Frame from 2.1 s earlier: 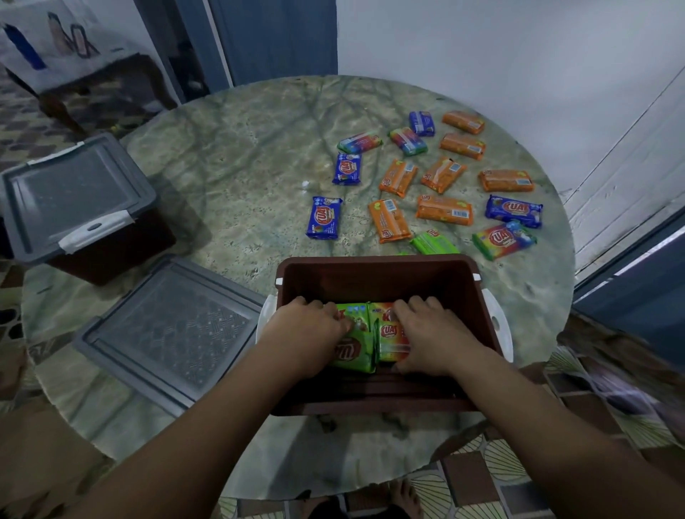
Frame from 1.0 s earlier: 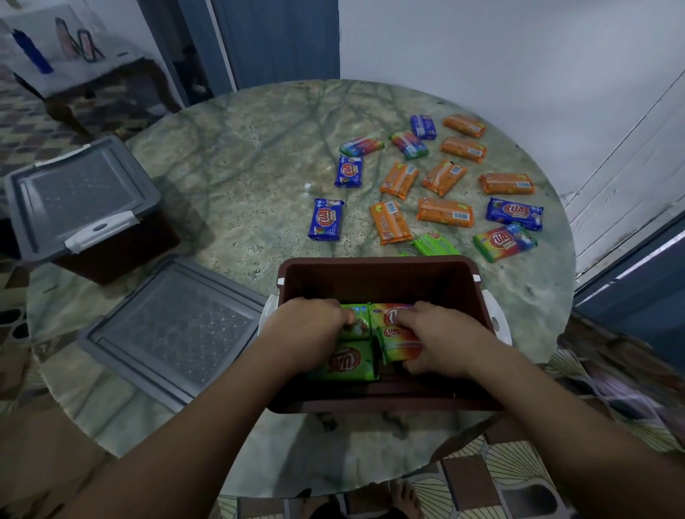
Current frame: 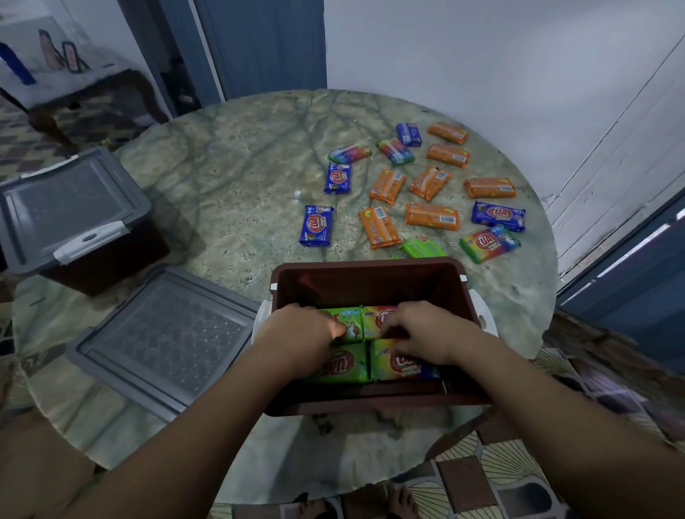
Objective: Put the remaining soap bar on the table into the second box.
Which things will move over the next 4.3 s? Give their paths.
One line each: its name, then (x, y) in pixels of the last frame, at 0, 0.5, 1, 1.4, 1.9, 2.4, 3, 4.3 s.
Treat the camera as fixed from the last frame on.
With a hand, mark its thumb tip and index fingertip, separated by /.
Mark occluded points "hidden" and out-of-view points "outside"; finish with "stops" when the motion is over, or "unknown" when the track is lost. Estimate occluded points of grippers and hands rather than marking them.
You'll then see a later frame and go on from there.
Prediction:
left hand: (335, 346)/(337, 335) (353, 370)/(355, 336) (367, 351)/(361, 321) (322, 347)/(318, 322) (347, 368)/(352, 335) (350, 373)/(355, 339) (356, 211)/(345, 225) (336, 251)/(301, 230)
right hand: (392, 351)/(380, 333) (393, 380)/(384, 337) (394, 386)/(380, 328) (393, 385)/(383, 336) (392, 383)/(376, 335) (384, 373)/(377, 336) (377, 233)/(372, 231) (361, 264)/(370, 227)

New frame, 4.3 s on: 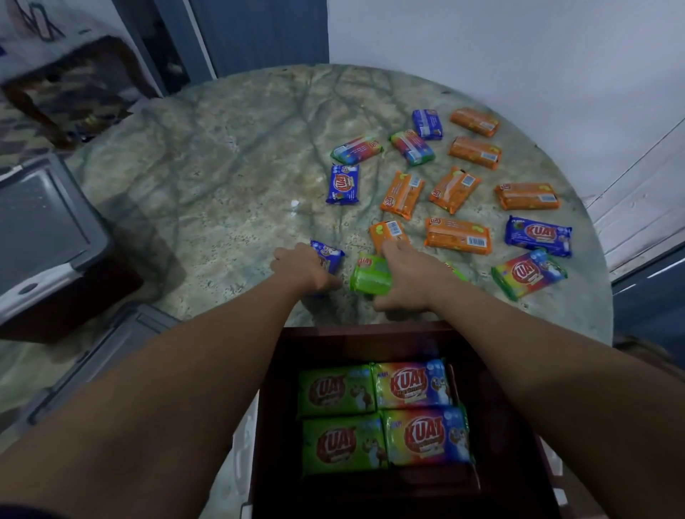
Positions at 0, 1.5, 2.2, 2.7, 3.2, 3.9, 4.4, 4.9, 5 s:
open brown plastic box: (394, 430) (394, 430) (394, 430) (394, 430) (394, 430) (415, 427) (431, 410) stops
blue soap bar: (322, 258) (345, 402) (347, 398) (348, 400) (347, 398) (388, 362) stops
green soap bar: (379, 276) (414, 389) (409, 372) (416, 392) (411, 387) (458, 384) stops
left hand: (341, 284)/(299, 255) (349, 425)/(349, 358) (337, 404)/(337, 371) (348, 407)/(356, 389) (349, 408)/(352, 386) (362, 326)/(341, 307) (392, 308)/(375, 289) (404, 257)/(400, 265) (406, 247)/(405, 251)
right hand: (373, 306)/(383, 257) (411, 424)/(401, 362) (408, 374)/(410, 354) (404, 392)/(413, 363) (420, 413)/(392, 360) (456, 338)/(465, 319) (484, 334)/(498, 318) (474, 277)/(483, 305) (458, 273)/(471, 281)

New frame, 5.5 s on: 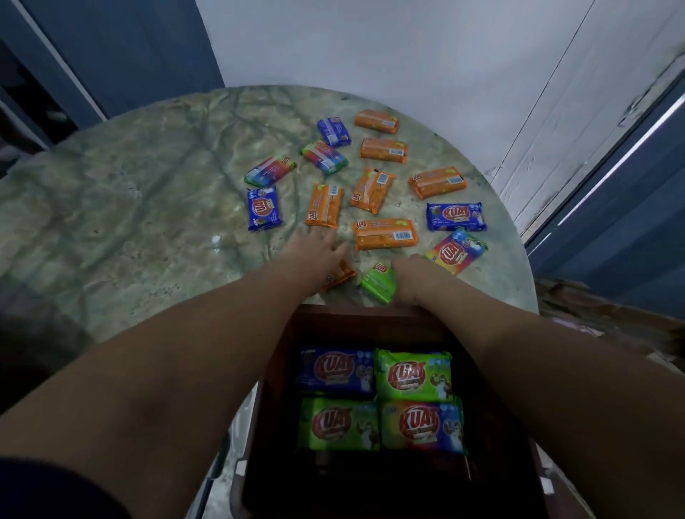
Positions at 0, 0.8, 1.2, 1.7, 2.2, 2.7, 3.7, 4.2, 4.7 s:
green soap bar: (383, 282) (391, 237) (405, 324) (415, 392) (413, 392) (411, 374) (411, 384) stops
orange soap bar: (336, 270) (341, 234) (346, 320) (349, 394) (351, 398) (350, 382) (343, 393) (342, 395) (343, 383)
left hand: (311, 280)/(344, 238) (347, 258)/(325, 214) (340, 373)/(329, 309) (355, 403)/(346, 381) (358, 406)/(339, 390) (356, 426)/(348, 403) (318, 427)/(331, 367) (333, 442)/(352, 386) (332, 435)/(357, 384)
right hand: (387, 308)/(394, 270) (374, 262)/(406, 220) (394, 374)/(412, 307) (413, 452)/(404, 374) (411, 463)/(404, 389) (417, 401)/(403, 365) (421, 455)/(397, 382) (423, 448)/(399, 379) (416, 458)/(390, 384)

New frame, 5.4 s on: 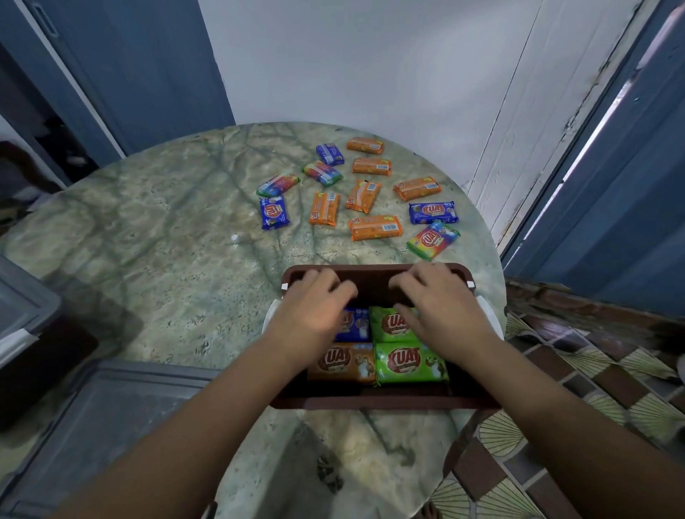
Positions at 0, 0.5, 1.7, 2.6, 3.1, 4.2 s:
open brown plastic box: (382, 337) (390, 324) (408, 284) stops
orange soap bar: (376, 227) (376, 227) (382, 225) (370, 190) (372, 260) (364, 284)
rainbow soap bar: (432, 241) (432, 241) (433, 238) (416, 199) (426, 259) (420, 279)
left hand: (343, 310)/(354, 287) (345, 270)/(350, 254) (388, 222)/(383, 215) (380, 207)/(360, 173) (376, 275)/(370, 235) (375, 283)/(379, 263)
right hand: (395, 310)/(393, 282) (407, 268)/(405, 252) (440, 232)/(420, 226) (406, 209)/(415, 185) (423, 278)/(421, 238) (414, 290)/(407, 250)

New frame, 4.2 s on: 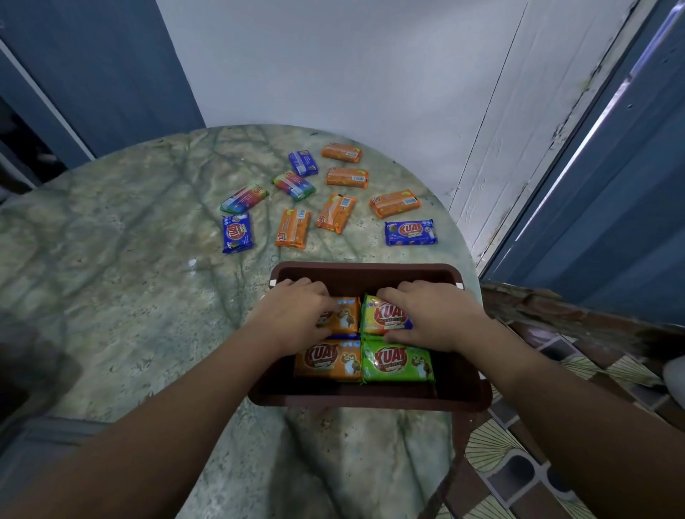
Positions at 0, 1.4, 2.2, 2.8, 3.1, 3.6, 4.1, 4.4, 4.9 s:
open brown plastic box: (369, 336) (370, 332) (380, 288) stops
orange soap bar: (333, 316) (334, 286) stops
rainbow soap bar: (391, 316) (392, 273) stops
orange soap bar: (336, 212) (336, 212) (336, 212) (336, 212) (339, 211) (337, 219) (330, 183) (337, 246) (340, 279)
blue soap bar: (411, 232) (411, 232) (411, 232) (411, 232) (406, 229) (389, 224) (384, 186) (396, 248) (401, 296)
left hand: (338, 326)/(345, 301) (332, 272)/(326, 260) (336, 245)/(331, 229) (360, 196)/(346, 210) (352, 220)/(333, 200) (351, 228)/(326, 219) (343, 200)/(315, 178) (345, 270)/(323, 229) (352, 291)/(346, 281)
right hand: (381, 335)/(375, 286) (397, 276)/(398, 258) (394, 244)/(393, 225) (386, 211)/(394, 220) (404, 229)/(400, 219) (385, 235)/(387, 212) (372, 201)/(385, 164) (384, 271)/(386, 227) (398, 319)/(389, 273)

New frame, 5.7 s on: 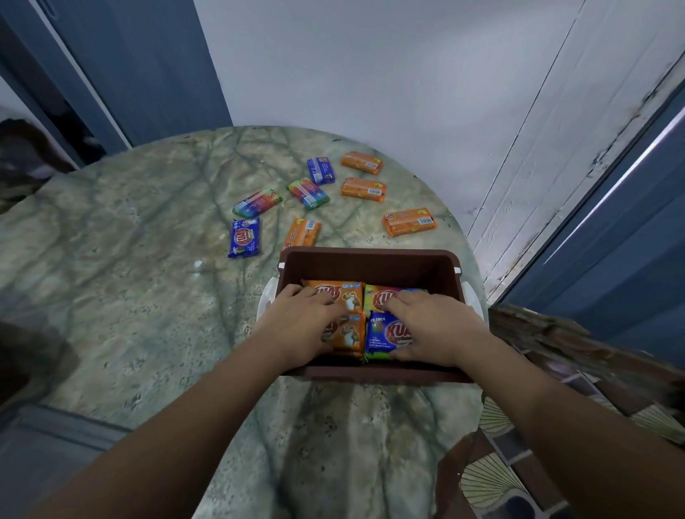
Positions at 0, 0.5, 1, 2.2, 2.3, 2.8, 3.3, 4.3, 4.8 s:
open brown plastic box: (371, 316) (371, 316) (371, 316) (310, 312) stops
orange soap bar: (338, 331) (338, 332) (336, 331) (276, 343) stops
blue soap bar: (395, 334) (394, 337) (395, 338) (341, 322) stops
blue soap bar: (244, 238) (244, 238) (244, 238) (244, 238) (244, 238) (246, 234) (255, 243) (240, 217) (270, 303)
orange soap bar: (302, 234) (302, 234) (302, 234) (302, 234) (302, 234) (298, 237) (300, 245) (292, 207) (328, 279)
left hand: (340, 341)/(352, 302) (344, 341)/(358, 305) (358, 338)/(351, 297) (260, 272)/(251, 265) (260, 271)/(251, 265) (256, 236)/(248, 247) (264, 259)/(252, 261) (248, 232)/(214, 213) (279, 321)/(255, 283)
right hand: (385, 355)/(382, 304) (380, 359)/(373, 310) (376, 331)/(379, 297) (312, 255)/(301, 242) (310, 255)/(300, 242) (304, 235)/(298, 234) (311, 250)/(283, 239) (279, 222)/(283, 182) (322, 303)/(310, 260)

